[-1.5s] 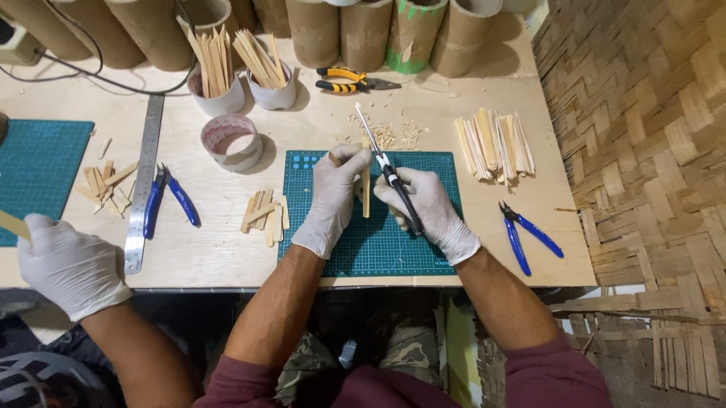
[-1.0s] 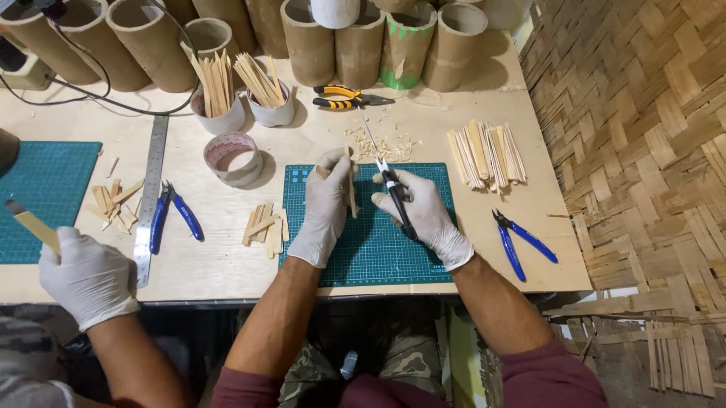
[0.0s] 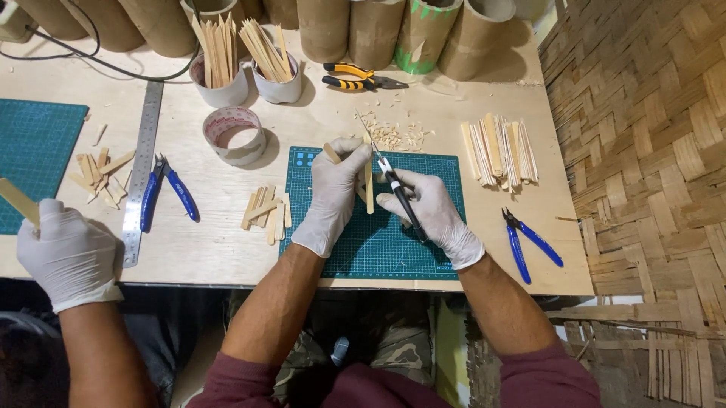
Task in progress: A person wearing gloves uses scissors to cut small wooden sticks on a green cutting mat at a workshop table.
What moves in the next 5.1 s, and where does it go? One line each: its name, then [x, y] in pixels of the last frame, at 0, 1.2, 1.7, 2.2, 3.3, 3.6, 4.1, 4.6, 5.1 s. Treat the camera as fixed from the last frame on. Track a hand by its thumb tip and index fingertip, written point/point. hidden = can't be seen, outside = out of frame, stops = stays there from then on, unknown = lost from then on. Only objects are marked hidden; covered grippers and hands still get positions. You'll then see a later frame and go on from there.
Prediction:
black and white scissors: [391, 177] [395, 179] [410, 159] [402, 157] [400, 167] [396, 173] stops
flat wooden stick: [369, 178] [377, 186] [346, 171] hidden hidden hidden hidden hidden hidden
flat wooden stick: [346, 172] [351, 179] hidden hidden [368, 163] [367, 170] stops
left hand: [373, 146]/[366, 148] [382, 154]/[378, 158] [360, 147]/[352, 138] [116, 100]/[63, 77] [371, 134]/[369, 137] [369, 134]/[369, 137] [371, 136]/[368, 138] stops
right hand: [377, 202]/[378, 182] [379, 199]/[384, 193] [389, 175]/[398, 160] [384, 179]/[393, 165] [384, 189]/[385, 166] [381, 194]/[382, 171] stops

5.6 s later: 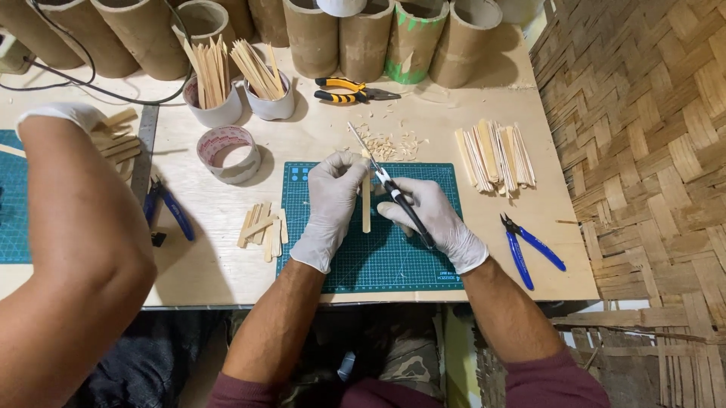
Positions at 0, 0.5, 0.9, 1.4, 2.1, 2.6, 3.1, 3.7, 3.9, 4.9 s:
black and white scissors: [389, 186] [390, 187] [389, 188] [389, 178] [386, 185] [384, 184] [389, 184] [392, 184] [391, 185] [404, 164]
flat wooden stick: [366, 195] [368, 198] [364, 198] [358, 181] [366, 186] [363, 188] [369, 187] [371, 192] [371, 192] [363, 187]
left hand: [368, 163]/[365, 164] [371, 165]/[368, 168] [374, 167]/[368, 169] [359, 151]/[361, 148] [367, 151]/[363, 151] [365, 150]/[364, 152] [372, 154]/[370, 151] [376, 159]/[373, 156] [376, 160]/[374, 159] [364, 155]/[363, 152]
right hand: [379, 212]/[374, 195] [377, 210]/[379, 206] [374, 213]/[377, 206] [377, 202]/[375, 183] [371, 209]/[375, 188] [372, 212]/[373, 191] [374, 210]/[379, 188] [379, 210]/[380, 194] [378, 210]/[379, 195] [386, 186]/[390, 171]

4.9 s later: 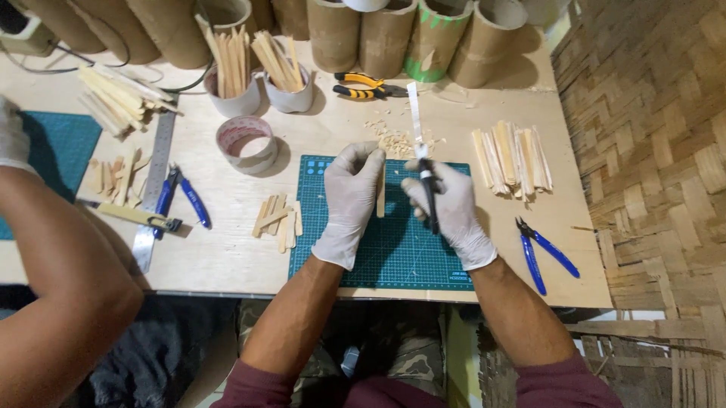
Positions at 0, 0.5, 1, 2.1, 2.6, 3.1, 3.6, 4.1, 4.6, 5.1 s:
black and white scissors: [423, 162] [427, 158] [428, 159] [522, 144] [536, 140] [536, 143] [533, 142] [536, 142] [554, 143] [535, 143]
flat wooden stick: [381, 184] hidden hidden [126, 182] stops
pale wooden stick: hidden hidden hidden hidden [506, 132] [501, 141] [498, 150] [498, 156] [496, 168] [482, 163]
left hand: [384, 151]/[382, 148] [304, 143]/[302, 128] [198, 133]/[208, 107] [412, 170]/[420, 160] [425, 171]/[430, 157] [427, 180]/[432, 164] [426, 183]/[432, 167] [424, 183]/[429, 168] [423, 182]/[429, 166] [426, 162]/[424, 134]
right hand: [404, 184]/[408, 168] [406, 176]/[418, 165] [408, 179]/[421, 178] [514, 157]/[529, 148] [520, 152]/[539, 140] [525, 153]/[540, 141] [524, 155]/[541, 140] [528, 153]/[543, 141] [543, 153]/[562, 138] [488, 151]/[510, 140]

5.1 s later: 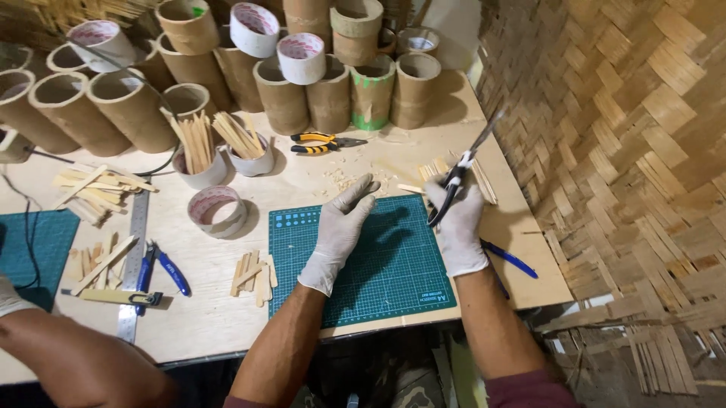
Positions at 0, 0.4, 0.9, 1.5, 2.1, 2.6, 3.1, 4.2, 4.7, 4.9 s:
black and white scissors: [462, 168] [414, 184] [376, 213] [374, 217] [372, 217] [372, 215] [373, 216] [377, 208] [372, 216] [371, 216]
flat wooden stick: hidden [376, 202] [345, 209] [351, 216] [351, 220] [351, 220] [355, 224] [339, 211] [351, 216] [353, 216]
left hand: [376, 199]/[370, 175] [364, 191]/[362, 180] [339, 181]/[347, 179] [353, 188]/[349, 187] [353, 191]/[349, 189] [353, 193]/[349, 189] [355, 195]/[353, 192] [340, 189]/[341, 191] [351, 186]/[348, 185] [354, 188]/[350, 186]
right hand: [426, 180]/[442, 168] [387, 204]/[399, 180] [359, 233]/[365, 208] [362, 240]/[365, 218] [363, 242]/[361, 219] [363, 240]/[365, 217] [362, 238]/[361, 218] [364, 229]/[367, 214] [359, 240]/[360, 226] [357, 238]/[359, 222]

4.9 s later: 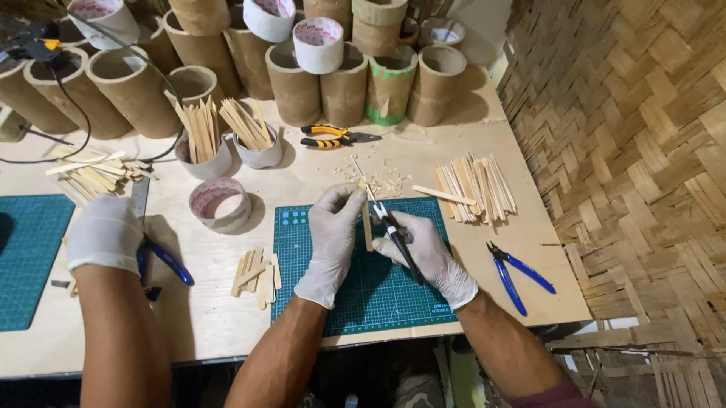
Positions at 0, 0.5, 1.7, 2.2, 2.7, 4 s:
left hand: [370, 189]/[365, 186] [365, 191]/[363, 188] [364, 192]/[363, 189] [365, 192]/[364, 191] [364, 193]/[362, 189] [370, 198]/[369, 201]

